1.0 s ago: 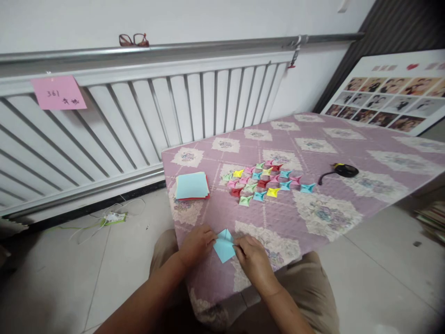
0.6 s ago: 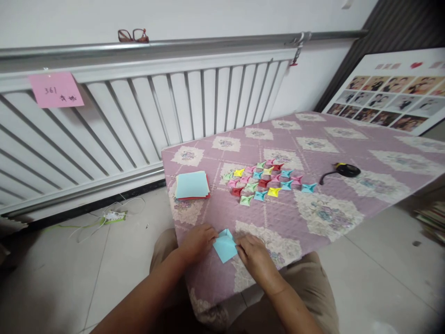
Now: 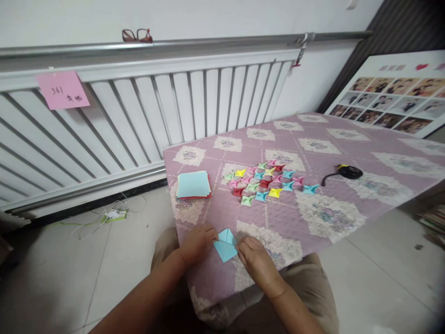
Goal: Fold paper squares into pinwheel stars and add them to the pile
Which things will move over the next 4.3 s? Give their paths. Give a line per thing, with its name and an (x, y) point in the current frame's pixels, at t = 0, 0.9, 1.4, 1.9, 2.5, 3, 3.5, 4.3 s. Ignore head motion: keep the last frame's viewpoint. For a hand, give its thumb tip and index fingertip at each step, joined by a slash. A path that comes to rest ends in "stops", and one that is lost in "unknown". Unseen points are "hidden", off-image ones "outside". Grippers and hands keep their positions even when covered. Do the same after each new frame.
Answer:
left hand: (213, 238)/(217, 242) (214, 243)/(218, 246) (214, 243)/(218, 246) (216, 247)/(215, 250) (221, 255)/(227, 245) (221, 256)/(229, 245) (224, 257)/(231, 245) (212, 251)/(217, 240)
right hand: (238, 247)/(237, 254) (236, 250)/(235, 254) (235, 250)/(235, 256) (236, 249)/(236, 256) (238, 250)/(236, 254) (246, 254)/(241, 251) (240, 270)/(233, 254) (229, 275)/(226, 251)

